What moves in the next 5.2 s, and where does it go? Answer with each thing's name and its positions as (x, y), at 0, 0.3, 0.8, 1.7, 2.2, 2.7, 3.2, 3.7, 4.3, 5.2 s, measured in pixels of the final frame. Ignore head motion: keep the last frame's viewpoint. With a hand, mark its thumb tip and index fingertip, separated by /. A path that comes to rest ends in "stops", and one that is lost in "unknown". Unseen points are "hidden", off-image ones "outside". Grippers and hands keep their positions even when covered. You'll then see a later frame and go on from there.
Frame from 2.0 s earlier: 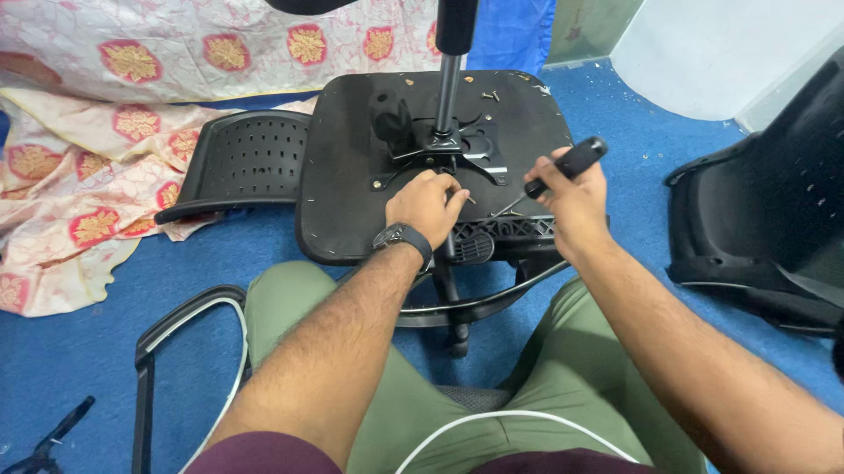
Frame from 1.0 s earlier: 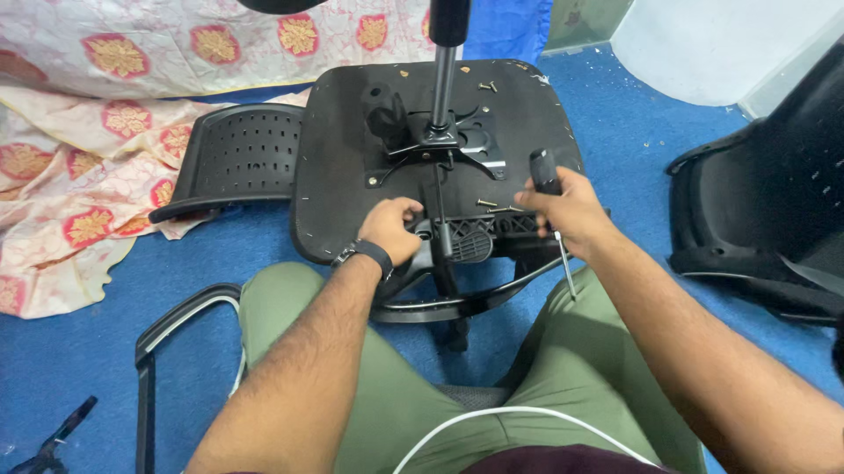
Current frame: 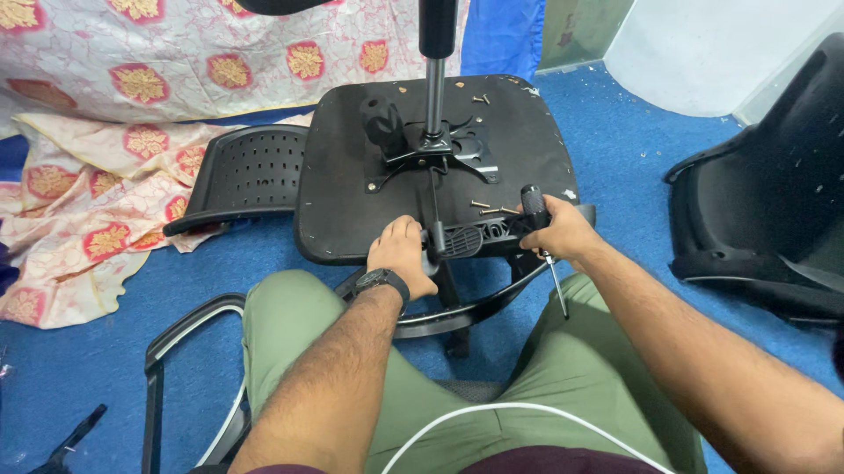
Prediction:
black-handled screwdriver: (541, 230) (530, 235) (522, 246) (491, 223) (491, 228) (474, 225) (528, 205) (548, 213) (486, 244) (563, 183)
black loop armrest with lattice bracket: (468, 273) (466, 272) (467, 276) (353, 306) (280, 309) (204, 354) stops
black office chair seat with gas lift: (435, 166) (435, 166) (435, 166) (435, 166) (435, 166) (435, 166) (437, 170) (439, 169) (447, 170) (448, 183)
left hand: (433, 287)/(417, 223) (431, 290)/(414, 225) (410, 281)/(409, 227) (321, 314)/(320, 263) (247, 288)/(215, 274) (379, 303)/(358, 254) (432, 333)/(421, 312) (460, 315)/(447, 307) (459, 292)/(451, 280) (381, 239)/(360, 219)
right hand: (524, 245)/(522, 215) (525, 252)/(532, 217) (519, 276)/(526, 234) (478, 235)/(477, 225) (470, 221)/(473, 217) (470, 232)/(473, 229) (521, 221)/(524, 209) (558, 228)/(549, 207) (488, 256)/(487, 244) (550, 193)/(559, 189)

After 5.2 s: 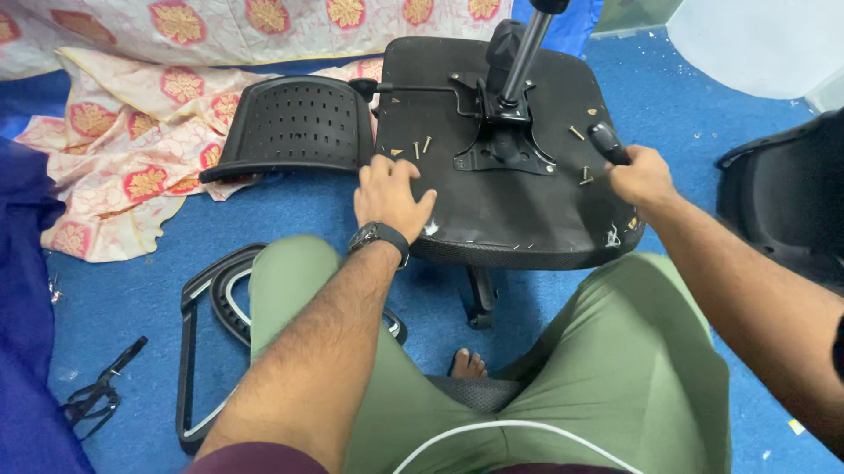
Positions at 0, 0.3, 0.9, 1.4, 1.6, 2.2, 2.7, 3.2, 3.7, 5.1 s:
black-handled screwdriver: (620, 158) (647, 170) (649, 186) (655, 182) (646, 186) (666, 126) (629, 135) (623, 129) stops
black office chair seat with gas lift: (504, 147) (508, 153) (506, 155) (505, 160) (501, 165) (505, 160) stops
left hand: (433, 198)/(413, 176) (410, 165)/(362, 172) (399, 159)/(375, 195) (386, 157)/(371, 199) (390, 166)/(365, 201) (472, 147)/(466, 142) (523, 208)/(539, 169) (536, 218)/(545, 181) (537, 222)/(544, 186) (535, 225)/(544, 187)
right hand: (605, 167)/(614, 164) (621, 167)/(634, 175) (631, 181)/(638, 194) (631, 183)/(644, 194) (626, 186)/(637, 195) (631, 124)/(649, 127) (597, 133)/(637, 128) (598, 136)/(648, 101) (622, 105)/(659, 83) (639, 90)/(656, 80)

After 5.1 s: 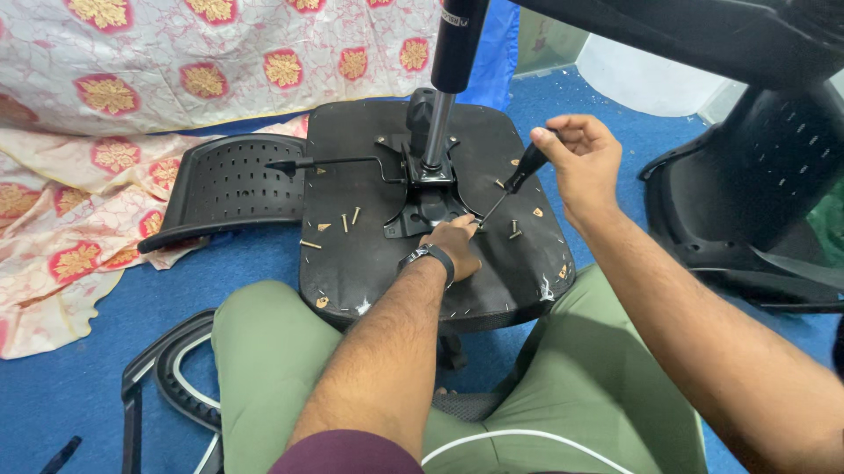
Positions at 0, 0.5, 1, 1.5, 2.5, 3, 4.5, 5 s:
left hand: (470, 263)/(475, 224) (471, 263)/(474, 225) (473, 264)/(474, 224) (472, 265)/(475, 225) (472, 264)/(475, 223) (472, 264)/(475, 224) (476, 223)/(475, 185) (534, 177)/(528, 145)
right hand: (538, 134)/(551, 124) (538, 142)/(563, 124) (541, 147)/(557, 124) (536, 139)/(551, 124) (528, 146)/(552, 126) (531, 144)/(548, 126) (538, 142)/(550, 123) (526, 149)/(538, 130)

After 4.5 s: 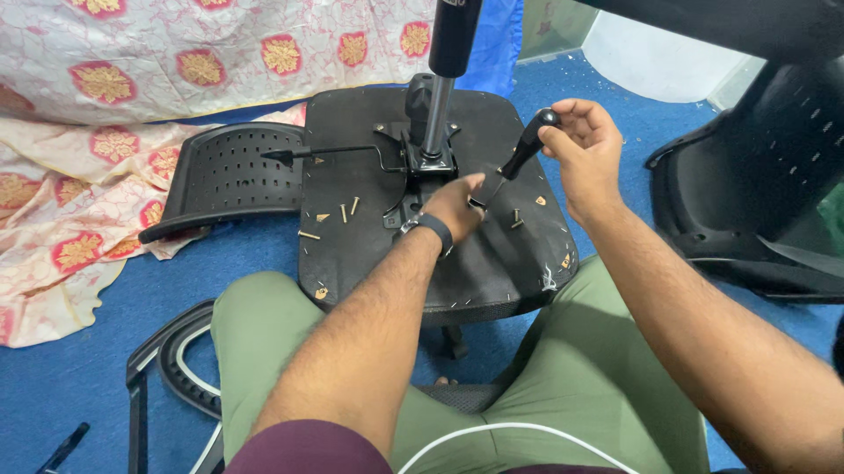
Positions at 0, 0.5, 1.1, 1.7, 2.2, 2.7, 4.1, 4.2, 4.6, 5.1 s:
left hand: (479, 213)/(478, 174) (539, 166)/(533, 132) (530, 161)/(517, 132) (532, 162)/(509, 135) (504, 150)/(512, 126) (515, 163)/(513, 133) (481, 243)/(480, 215) (482, 247)/(485, 214) (487, 254)/(487, 218) (489, 258)/(486, 218)
right hand: (544, 129)/(556, 109) (531, 136)/(543, 117) (535, 141)/(537, 111) (530, 135)/(538, 116) (533, 133)/(540, 113) (541, 128)/(545, 108) (531, 145)/(561, 117) (530, 141)/(558, 114) (532, 131)/(553, 112) (538, 135)/(559, 113)

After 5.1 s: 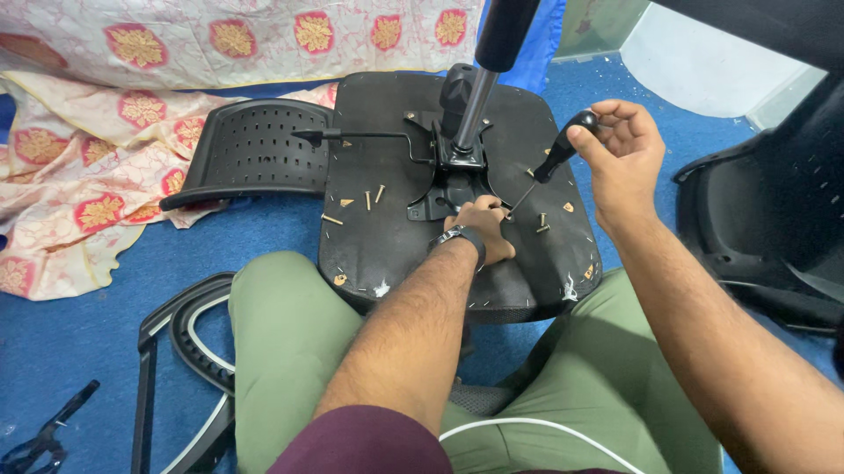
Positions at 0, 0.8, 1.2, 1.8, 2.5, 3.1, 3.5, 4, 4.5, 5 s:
left hand: (507, 255)/(507, 215) (505, 258)/(506, 213) (507, 260)/(506, 217) (506, 261)/(506, 218) (508, 251)/(507, 208) (503, 222)/(504, 210) (498, 224)/(508, 208) (490, 218)/(502, 208) (490, 214)/(494, 202) (505, 211)/(492, 200)
right hand: (574, 133)/(599, 112) (580, 132)/(606, 109) (582, 134)/(600, 111) (575, 130)/(596, 111) (564, 120)/(596, 95) (564, 127)/(588, 102) (564, 134)/(590, 105) (585, 136)/(602, 97) (574, 141)/(586, 103) (568, 140)/(582, 104)

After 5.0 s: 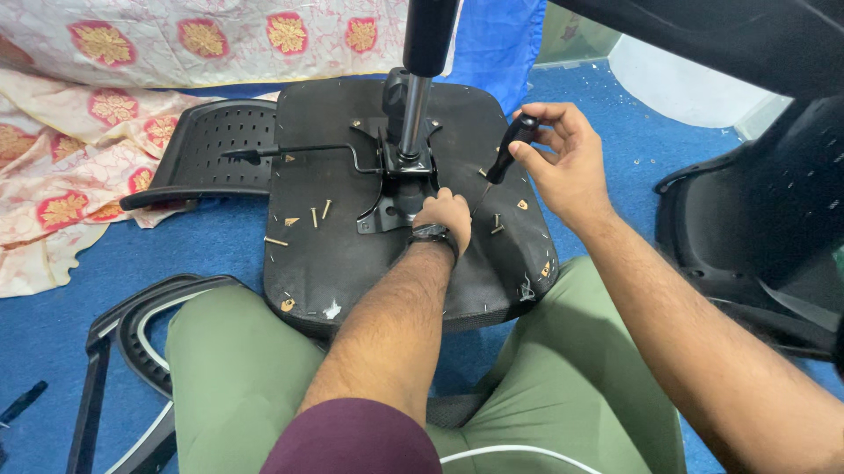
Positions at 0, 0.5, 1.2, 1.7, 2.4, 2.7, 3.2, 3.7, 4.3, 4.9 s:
black-handled screwdriver: (506, 158) (502, 158) (503, 156) (505, 158) (503, 155) (507, 153) (473, 150) (494, 160) (508, 246) (476, 259)
black office chair seat with gas lift: (405, 196) (405, 196) (405, 196) (405, 196) (405, 196) (405, 196) (405, 196) (405, 196) (411, 201) (386, 207)
left hand: (466, 219)/(455, 207) (461, 218)/(466, 216) (471, 224)/(454, 208) (463, 222)/(467, 218) (461, 213)/(458, 209) (411, 218)/(415, 212) (354, 234)/(350, 228) (357, 239)/(356, 222) (427, 344)/(466, 268) (348, 323)/(398, 271)
right hand: (514, 148)/(527, 112) (510, 148)/(523, 112) (511, 148)/(524, 112) (512, 148)/(526, 111) (510, 146)/(523, 110) (509, 148)/(534, 105) (476, 149)/(502, 98) (491, 144)/(516, 87) (486, 231)/(476, 191) (449, 250)/(436, 209)

